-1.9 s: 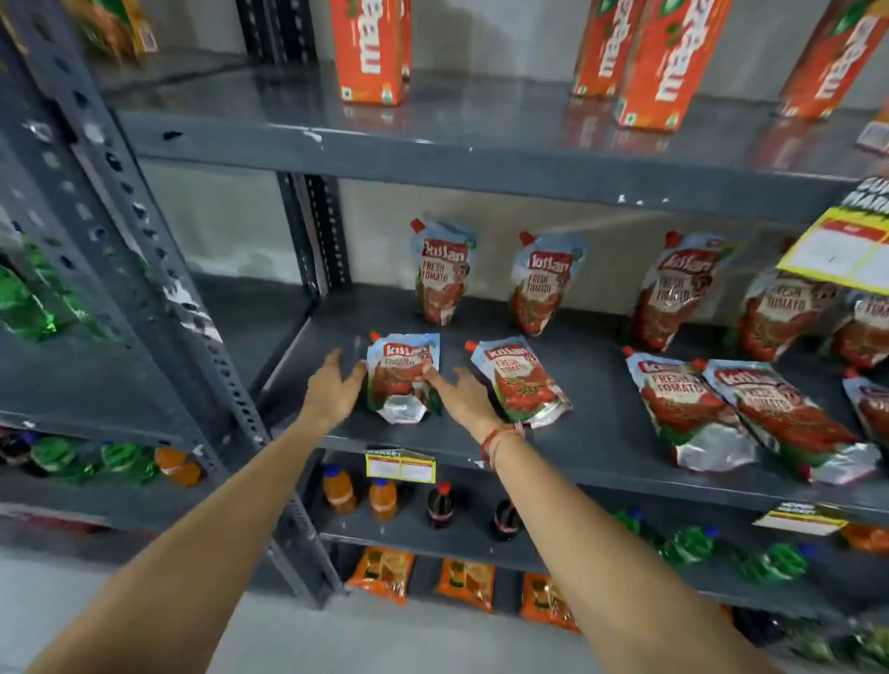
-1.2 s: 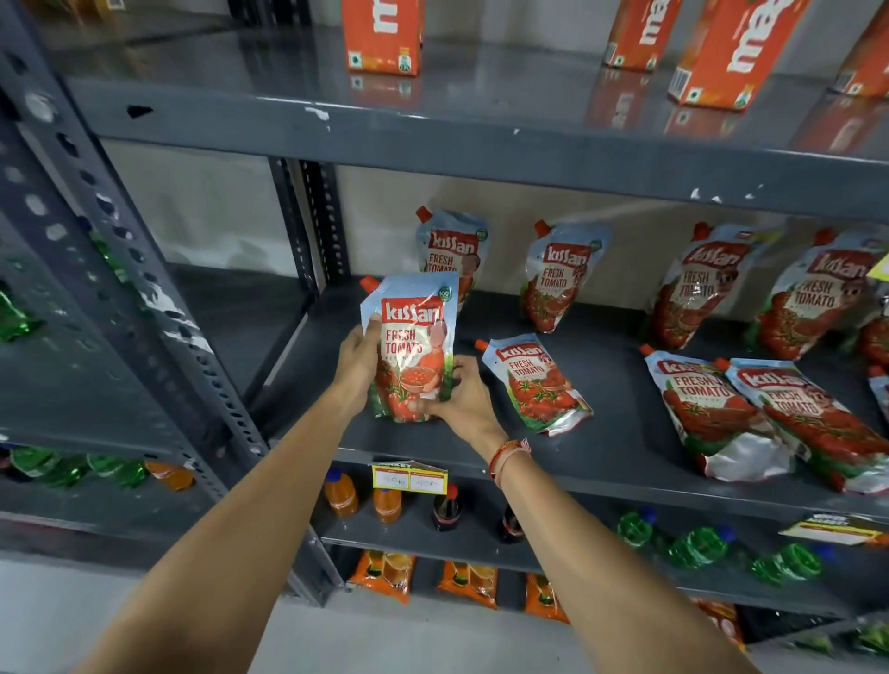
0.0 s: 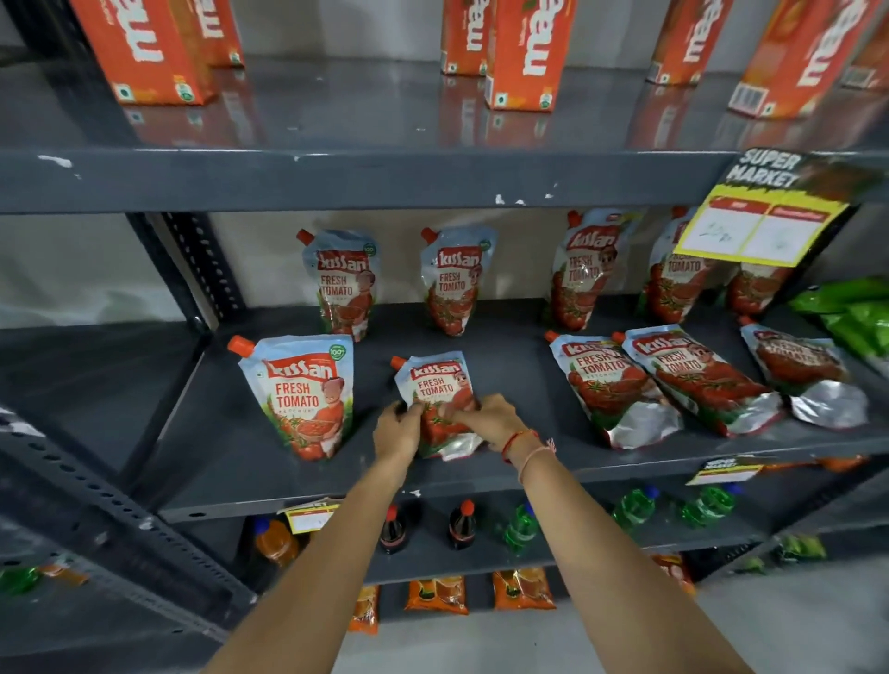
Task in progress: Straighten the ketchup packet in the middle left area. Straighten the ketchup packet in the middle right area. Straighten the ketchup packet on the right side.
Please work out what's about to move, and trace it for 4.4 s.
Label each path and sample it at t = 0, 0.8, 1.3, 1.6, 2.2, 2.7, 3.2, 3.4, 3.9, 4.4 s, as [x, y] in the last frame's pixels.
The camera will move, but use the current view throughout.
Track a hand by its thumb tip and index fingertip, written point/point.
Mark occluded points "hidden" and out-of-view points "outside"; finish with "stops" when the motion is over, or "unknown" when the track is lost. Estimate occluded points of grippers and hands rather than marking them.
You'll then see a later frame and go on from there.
small Kissan ketchup pouch: [440, 404] [459, 377] [448, 379] stops
large Kissan ketchup pouch: [611, 389] [611, 389] [634, 395] [602, 388] [567, 404] [571, 385] [572, 348] [564, 350] [540, 352] [540, 352]
left hand: [419, 399]/[408, 402] [415, 365]/[424, 374] [512, 405]/[524, 404] [588, 375]/[572, 376] [570, 395]/[552, 398] [576, 341]/[573, 360] [571, 307]/[589, 316] [572, 311]/[564, 308] [667, 379]/[659, 367] [676, 326]/[664, 354]
right hand: [439, 411]/[457, 415] [447, 408]/[476, 376] [555, 354]/[565, 348] [630, 376]/[638, 370] [609, 385]/[614, 384] [609, 352]/[604, 363] [648, 292]/[660, 287] [652, 293]/[661, 281] [698, 366]/[710, 355] [713, 345]/[718, 348]

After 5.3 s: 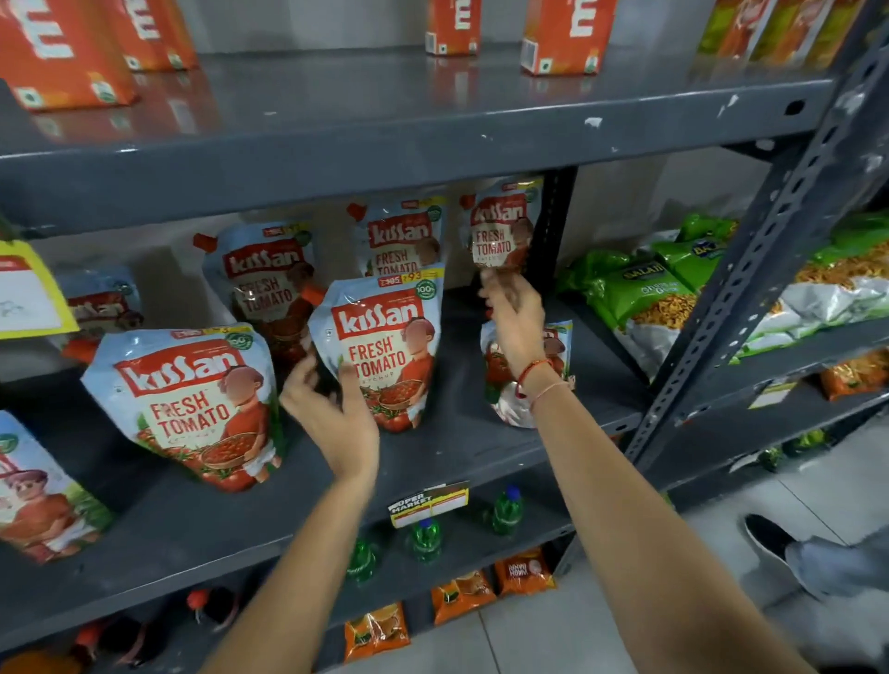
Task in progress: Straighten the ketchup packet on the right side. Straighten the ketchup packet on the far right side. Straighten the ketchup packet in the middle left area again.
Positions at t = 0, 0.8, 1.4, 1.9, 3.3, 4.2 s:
large Kissan ketchup pouch: [517, 375] [518, 395] [548, 329] [542, 328] [591, 332] [599, 335]
left hand: [349, 363]/[321, 356] [487, 374]/[480, 386] [514, 280]/[502, 319] [521, 337]/[516, 335] [585, 415]/[549, 373] [412, 417]/[373, 382]
right hand: [481, 273]/[479, 285] [522, 360]/[536, 379] [582, 276]/[577, 286] [576, 286]/[573, 288] [601, 365]/[599, 365] [429, 380]/[424, 374]

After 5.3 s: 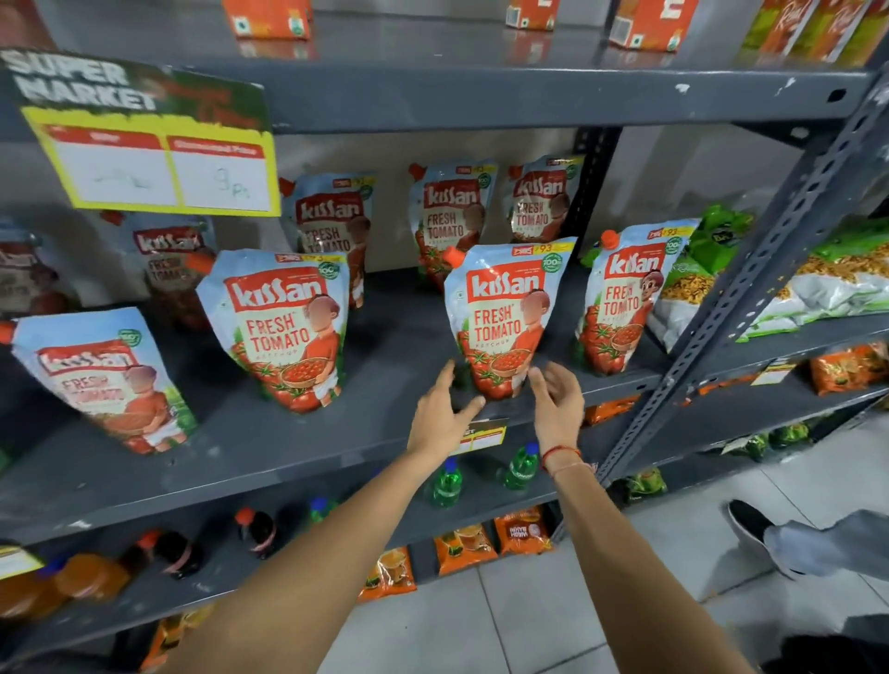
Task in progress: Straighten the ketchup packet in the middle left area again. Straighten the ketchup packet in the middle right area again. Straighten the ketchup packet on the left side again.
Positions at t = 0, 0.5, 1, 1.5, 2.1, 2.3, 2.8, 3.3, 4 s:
small Kissan ketchup pouch: [108, 381] [108, 381] [108, 381] [108, 381] [108, 381] [108, 381] [124, 381] [158, 395] [138, 403]
large Kissan ketchup pouch: [282, 329] [282, 329] [327, 342] [365, 344] stops
left hand: [483, 397]/[451, 356] [270, 403]/[229, 369] [306, 407]/[290, 373] [344, 416]/[321, 375] [340, 422]/[320, 382] [238, 424]/[228, 400] [125, 450]/[97, 396] [143, 461]/[134, 428] [62, 481]/[58, 452]
right hand: [533, 371]/[544, 366] [327, 376]/[376, 345] [329, 404]/[362, 363] [362, 403]/[386, 373] [372, 396]/[404, 378] [323, 409]/[339, 407] [115, 438]/[183, 382] [163, 444]/[188, 419] [166, 454]/[193, 437]

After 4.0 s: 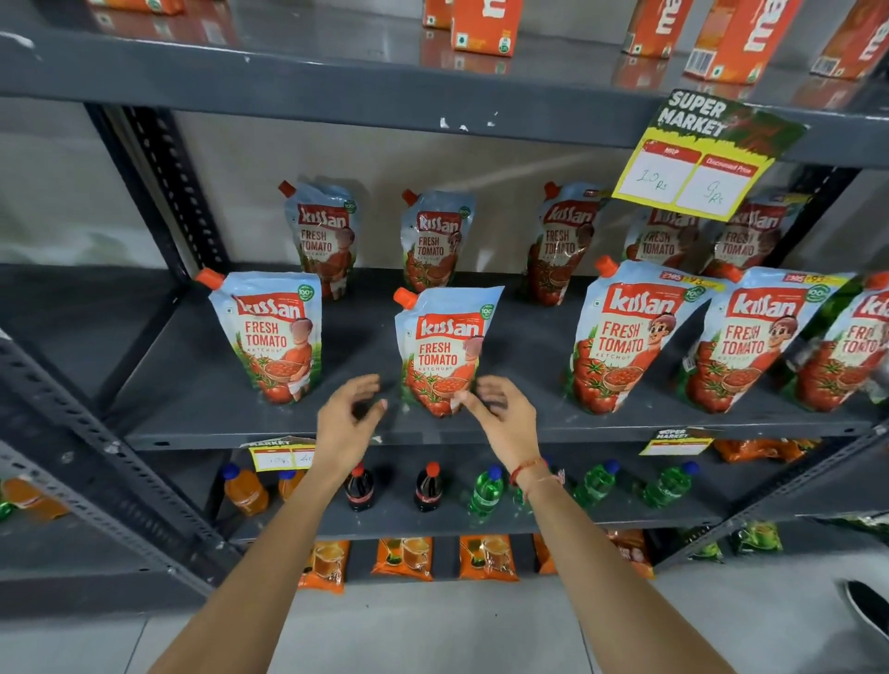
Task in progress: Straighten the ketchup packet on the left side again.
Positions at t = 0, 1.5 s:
small Kissan ketchup pouch: [272, 336] [293, 347]
left hand: [384, 400]/[377, 377] [279, 402]/[257, 381]
right hand: [459, 396]/[473, 387] [318, 399]/[335, 377]

